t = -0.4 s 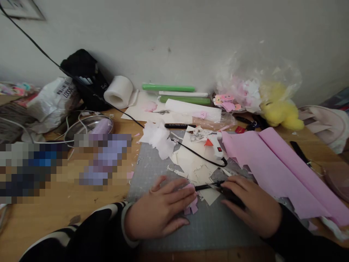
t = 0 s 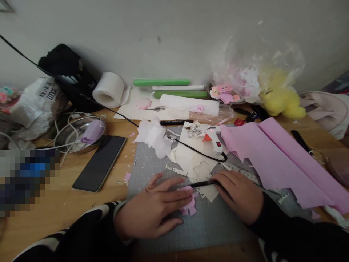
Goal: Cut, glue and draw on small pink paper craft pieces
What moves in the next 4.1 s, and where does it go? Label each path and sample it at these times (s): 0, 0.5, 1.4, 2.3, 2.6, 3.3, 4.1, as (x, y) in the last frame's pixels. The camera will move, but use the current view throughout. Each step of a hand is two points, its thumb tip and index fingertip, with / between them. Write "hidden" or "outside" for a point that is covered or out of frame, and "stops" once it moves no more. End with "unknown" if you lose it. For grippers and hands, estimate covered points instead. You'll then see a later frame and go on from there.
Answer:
black fine-tip marker pen: (212, 183) (216, 174) (213, 174) (186, 180) (196, 199) (198, 199) (200, 197)
left hand: (177, 218)/(195, 200) (175, 217)/(196, 201) (169, 227)/(194, 197) (165, 228)/(187, 200) (166, 226)/(186, 201) (165, 225)/(185, 203) (166, 221)/(186, 200)
right hand: (217, 183)/(211, 180) (222, 176)/(219, 172) (214, 174)/(210, 173) (197, 194)/(185, 197) (192, 199)/(193, 201) (192, 192)/(189, 204) (193, 190)/(193, 203)

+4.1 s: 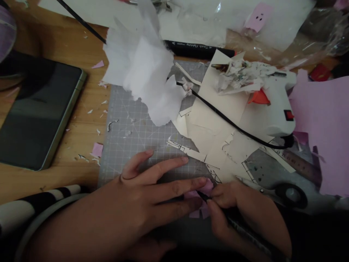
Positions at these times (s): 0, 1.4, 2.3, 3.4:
black fine-tip marker pen: (237, 224) (236, 228) (235, 227) (229, 227)
left hand: (166, 231)/(203, 207) (165, 230)/(201, 210) (169, 230)/(200, 211) (178, 242)/(196, 210)
right hand: (218, 196)/(212, 211) (216, 199)/(211, 214) (214, 199)/(204, 210) (211, 200)/(205, 215)

